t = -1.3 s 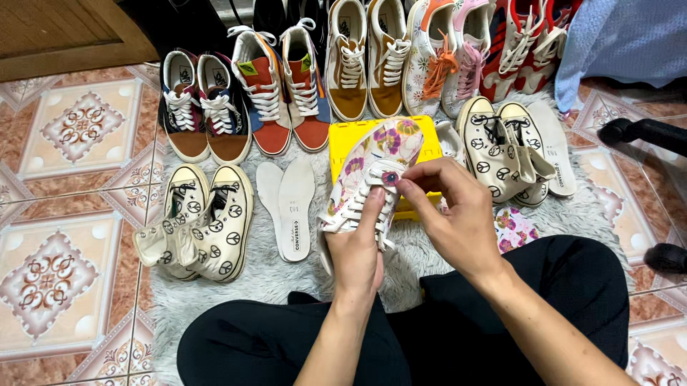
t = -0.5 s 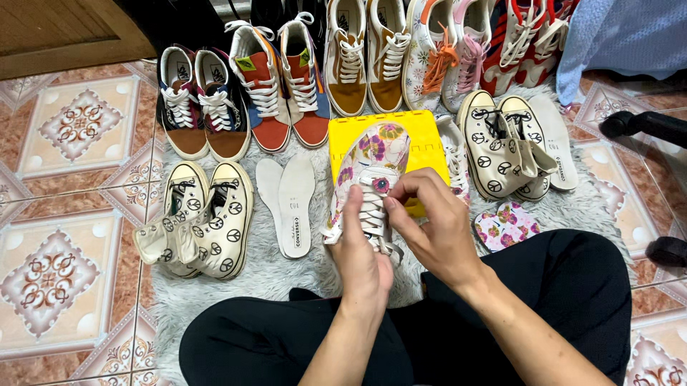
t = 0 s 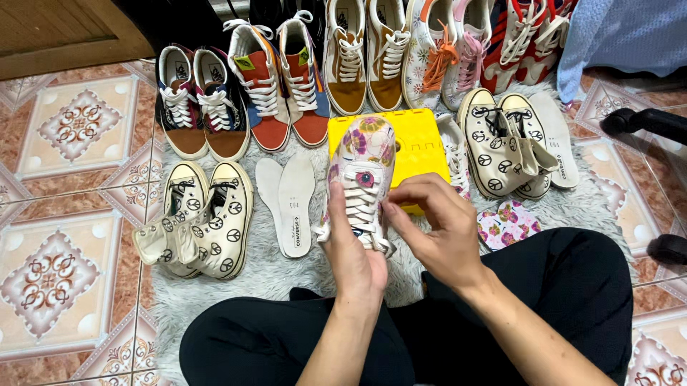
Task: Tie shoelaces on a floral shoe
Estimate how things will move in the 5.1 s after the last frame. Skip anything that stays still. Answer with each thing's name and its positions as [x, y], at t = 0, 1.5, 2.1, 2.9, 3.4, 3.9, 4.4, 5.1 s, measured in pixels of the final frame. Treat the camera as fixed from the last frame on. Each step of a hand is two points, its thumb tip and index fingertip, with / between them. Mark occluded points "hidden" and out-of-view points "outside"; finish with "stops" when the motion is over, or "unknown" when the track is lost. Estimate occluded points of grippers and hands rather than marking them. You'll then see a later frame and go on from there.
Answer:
floral Nike sneaker with white laces: [360, 188] [400, 169] [412, 172] stops
left hand: [332, 180]/[340, 171] [374, 179]/[397, 152] [400, 158]/[396, 151] [389, 152]/[387, 152] [390, 155]/[386, 155] [407, 156]/[394, 153] [393, 158]/[391, 159] [398, 160]/[390, 158]
right hand: [388, 203]/[390, 196] [403, 180]/[433, 158] [425, 149]/[423, 149] [421, 147]/[420, 149] [421, 149]/[420, 147] [416, 146]/[418, 148] [420, 148]/[421, 151] [421, 153]/[422, 148]

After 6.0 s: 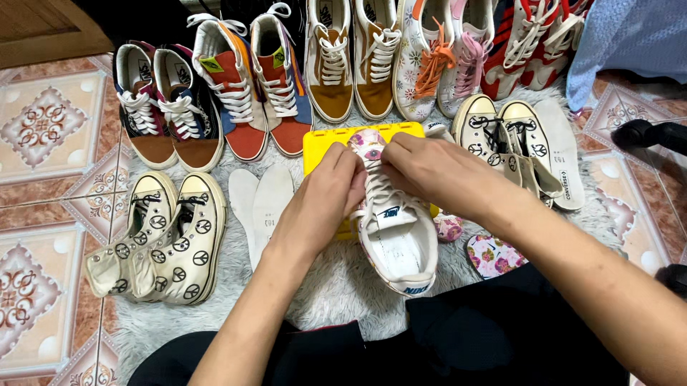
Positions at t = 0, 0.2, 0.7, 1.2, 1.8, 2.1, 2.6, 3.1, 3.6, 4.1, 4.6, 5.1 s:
floral Nike sneaker with white laces: [388, 210] [388, 211] [389, 208] [386, 211] [387, 209] [387, 209] [388, 208] [383, 207] [406, 207] [387, 215] [356, 207] [354, 212]
left hand: [359, 176]/[358, 174] [355, 178]/[356, 179] [364, 173]/[362, 165] [355, 177]/[355, 177] [364, 175]/[359, 168] [357, 173]/[355, 171] [355, 170]/[348, 162] [359, 225]/[357, 184] [423, 343]/[415, 328] [330, 226]/[356, 182] [385, 217]/[372, 190] [401, 221]/[393, 186]
right hand: [392, 172]/[394, 167] [394, 177]/[397, 173] [394, 169]/[389, 163] [387, 174]/[397, 167] [388, 167]/[386, 164] [389, 167]/[396, 167] [397, 157]/[393, 154] [415, 220]/[401, 169] [443, 251]/[455, 193] [399, 280]/[419, 210] [411, 191]/[400, 182] [409, 203]/[411, 198]

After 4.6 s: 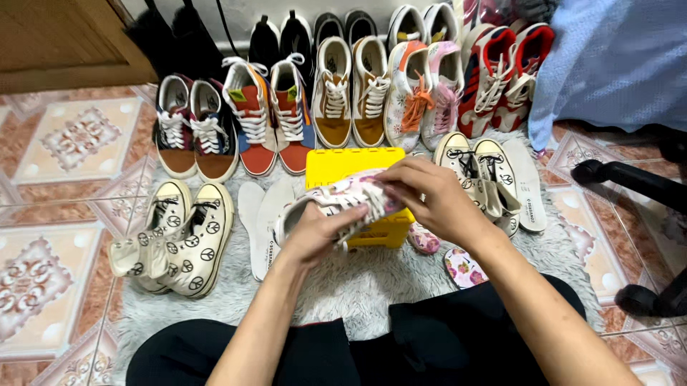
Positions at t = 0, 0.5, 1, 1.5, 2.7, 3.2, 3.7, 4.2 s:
floral Nike sneaker with white laces: [343, 204] [342, 207] [345, 213] [343, 198] [335, 199] [336, 195] [332, 195] [328, 193]
left hand: [366, 214]/[359, 197] [378, 215]/[374, 191] [377, 216]/[377, 202] [357, 197]/[347, 180] [351, 197]/[340, 175] [299, 180]/[333, 166] [308, 188]/[347, 178] [332, 189]/[333, 169]
right hand: [385, 189]/[377, 181] [384, 200]/[386, 196] [390, 209]/[397, 212] [394, 195]/[395, 191] [370, 199]/[371, 203] [356, 212]/[359, 204] [347, 209]/[353, 205] [354, 204]/[355, 207]

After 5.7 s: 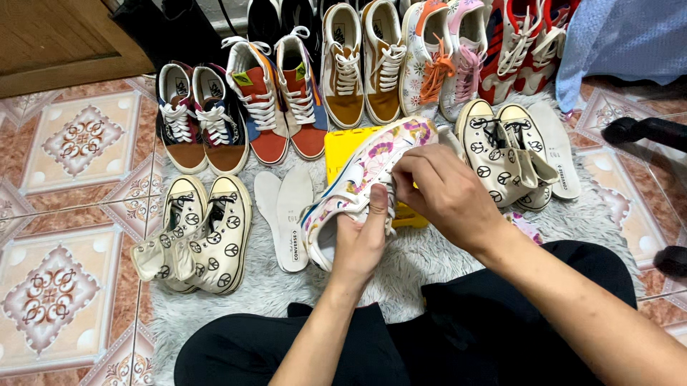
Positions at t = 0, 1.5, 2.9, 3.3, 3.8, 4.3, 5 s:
left hand: [383, 187]/[375, 170] [360, 192]/[365, 173] [382, 175]/[359, 151] [392, 184]/[351, 161] [371, 182]/[348, 163] [365, 175]/[351, 164] [352, 172]/[342, 169]
right hand: [403, 166]/[397, 168] [393, 186]/[387, 183] [400, 185]/[405, 179] [399, 189]/[404, 177] [401, 195]/[405, 188] [392, 201]/[394, 194] [377, 212]/[381, 207]

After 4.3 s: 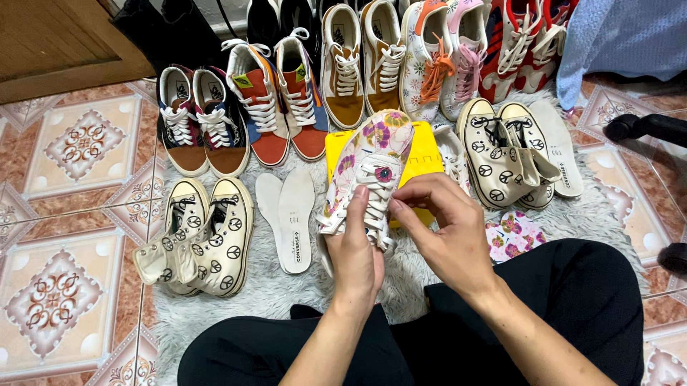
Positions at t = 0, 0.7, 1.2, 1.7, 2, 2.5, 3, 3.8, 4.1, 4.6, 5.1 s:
left hand: [366, 176]/[351, 166] [352, 173]/[343, 170] [349, 180]/[350, 171] [355, 184]/[351, 165] [352, 176]/[355, 165] [342, 180]/[354, 159] [398, 194]/[370, 168] [357, 188]/[356, 168] [363, 182]/[351, 161] [358, 183]/[350, 166] [374, 179]/[346, 164]
right hand: [393, 202]/[395, 194] [378, 212]/[382, 207] [377, 214]/[377, 212] [385, 211]/[385, 202] [388, 205]/[386, 199] [400, 179]/[393, 173] [409, 179]/[400, 174] [395, 207]/[395, 203] [399, 211]/[399, 203] [400, 199]/[399, 190] [387, 199]/[390, 199]

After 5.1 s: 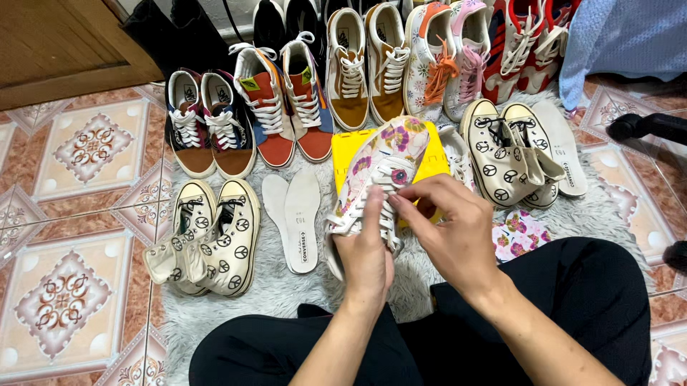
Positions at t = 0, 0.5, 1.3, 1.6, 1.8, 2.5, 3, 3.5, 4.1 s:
floral Nike sneaker with white laces: [372, 191] [375, 194] [375, 186] [372, 184] [373, 187] [374, 190] [384, 186] stops
left hand: [382, 177]/[353, 164] [361, 178]/[354, 169] [362, 188]/[369, 171] [364, 180]/[362, 165] [362, 185]/[360, 171] [384, 185]/[365, 164] [379, 184]/[368, 164] [365, 189]/[376, 170] [364, 195]/[377, 174]
right hand: [395, 197]/[397, 196] [390, 204]/[397, 209] [398, 202]/[395, 199] [398, 206]/[395, 201] [398, 202]/[397, 197] [399, 192]/[395, 191] [406, 193]/[410, 187] [406, 195]/[414, 188] [407, 206]/[402, 209]

